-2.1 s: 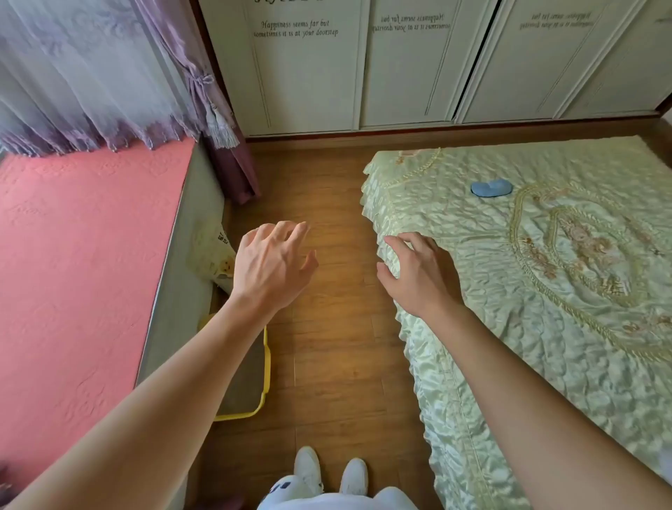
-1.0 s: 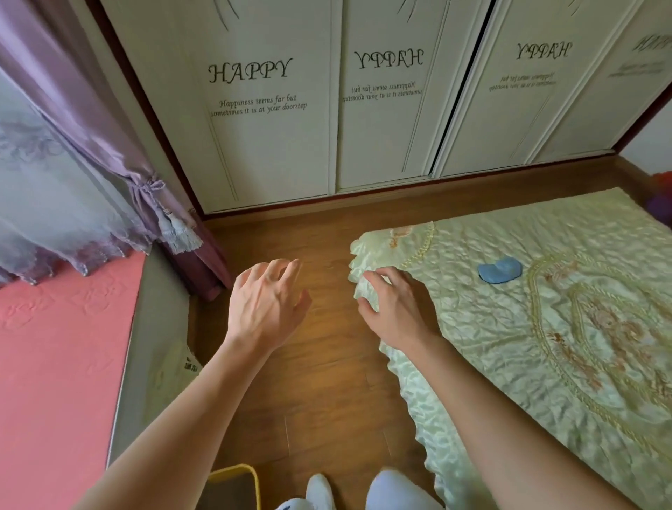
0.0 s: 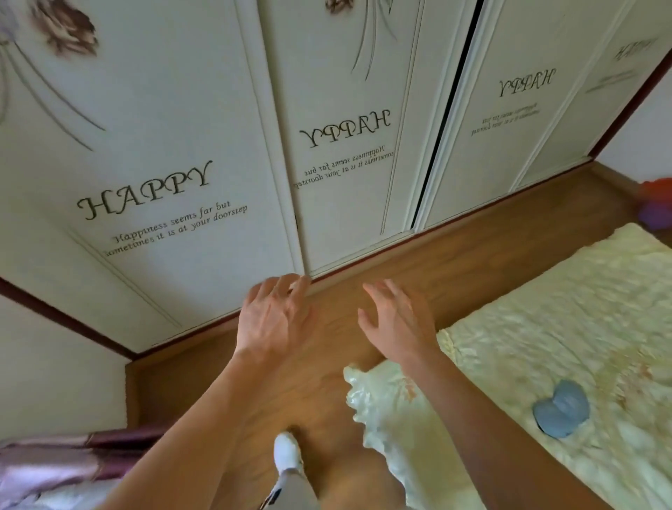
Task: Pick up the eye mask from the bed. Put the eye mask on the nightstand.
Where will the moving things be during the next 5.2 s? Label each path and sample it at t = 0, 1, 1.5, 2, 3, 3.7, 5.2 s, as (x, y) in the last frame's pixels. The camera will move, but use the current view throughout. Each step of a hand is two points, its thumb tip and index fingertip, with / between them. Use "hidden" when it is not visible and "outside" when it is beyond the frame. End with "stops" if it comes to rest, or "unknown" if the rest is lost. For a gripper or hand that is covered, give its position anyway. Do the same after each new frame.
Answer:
blue eye mask: (562, 409) (562, 409) (562, 409) (562, 409) (567, 415) outside outside
left hand: (312, 306)/(302, 285) (476, 207)/(486, 204) (579, 295)/(590, 302) (591, 353)/(600, 363) (560, 399)/(572, 414) outside outside
right hand: (359, 309)/(366, 284) (478, 249)/(494, 253) (561, 335)/(585, 348) (556, 387)/(580, 404) (550, 419)/(561, 424) outside outside

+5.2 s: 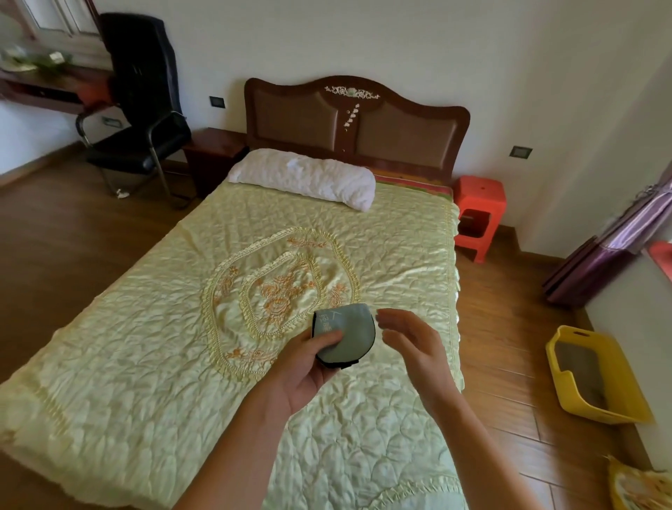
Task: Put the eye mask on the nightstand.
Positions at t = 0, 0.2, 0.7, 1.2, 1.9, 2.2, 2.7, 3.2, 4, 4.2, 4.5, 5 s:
blue eye mask: (344, 334) (327, 341) (267, 383) outside outside outside outside outside outside outside outside outside
left hand: (343, 336)/(344, 328) (329, 340)/(327, 334) (266, 380)/(267, 374) outside outside outside outside outside outside outside outside outside
right hand: (386, 336)/(376, 316) (373, 343)/(366, 335) (297, 372)/(284, 375) outside outside outside outside outside outside outside outside outside

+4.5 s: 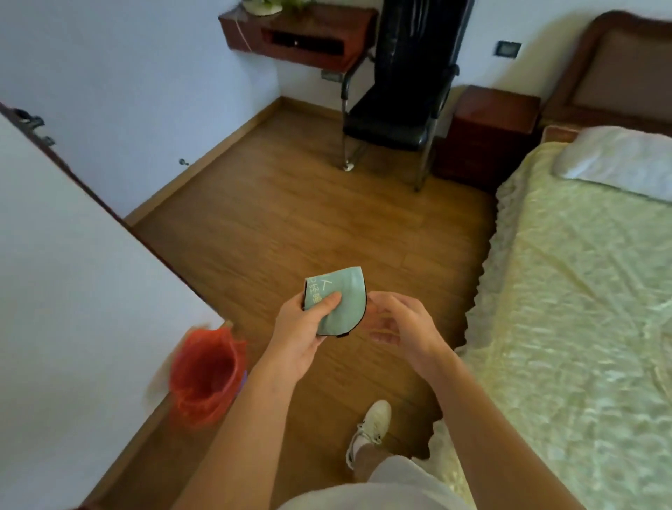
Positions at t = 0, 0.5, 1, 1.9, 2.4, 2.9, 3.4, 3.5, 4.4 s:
blue eye mask: (336, 301) (434, 187) (460, 114) (517, 40) (539, 20) (535, 13) (520, 43) (516, 54) (504, 104)
left hand: (340, 299)/(335, 290) (439, 182)/(434, 181) (464, 108)/(459, 111) (520, 35)/(516, 39) (542, 15)/(539, 20) (537, 8)/(535, 14) (522, 41)/(518, 44) (517, 53)/(516, 53) (502, 105)/(499, 99)
right hand: (369, 295)/(360, 300) (461, 187)/(448, 191) (485, 110)/(475, 128) (537, 39)/(531, 50) (559, 19)/(553, 27) (553, 13)/(549, 21) (543, 50)/(541, 55) (538, 64)/(538, 68) (512, 115)/(516, 113)

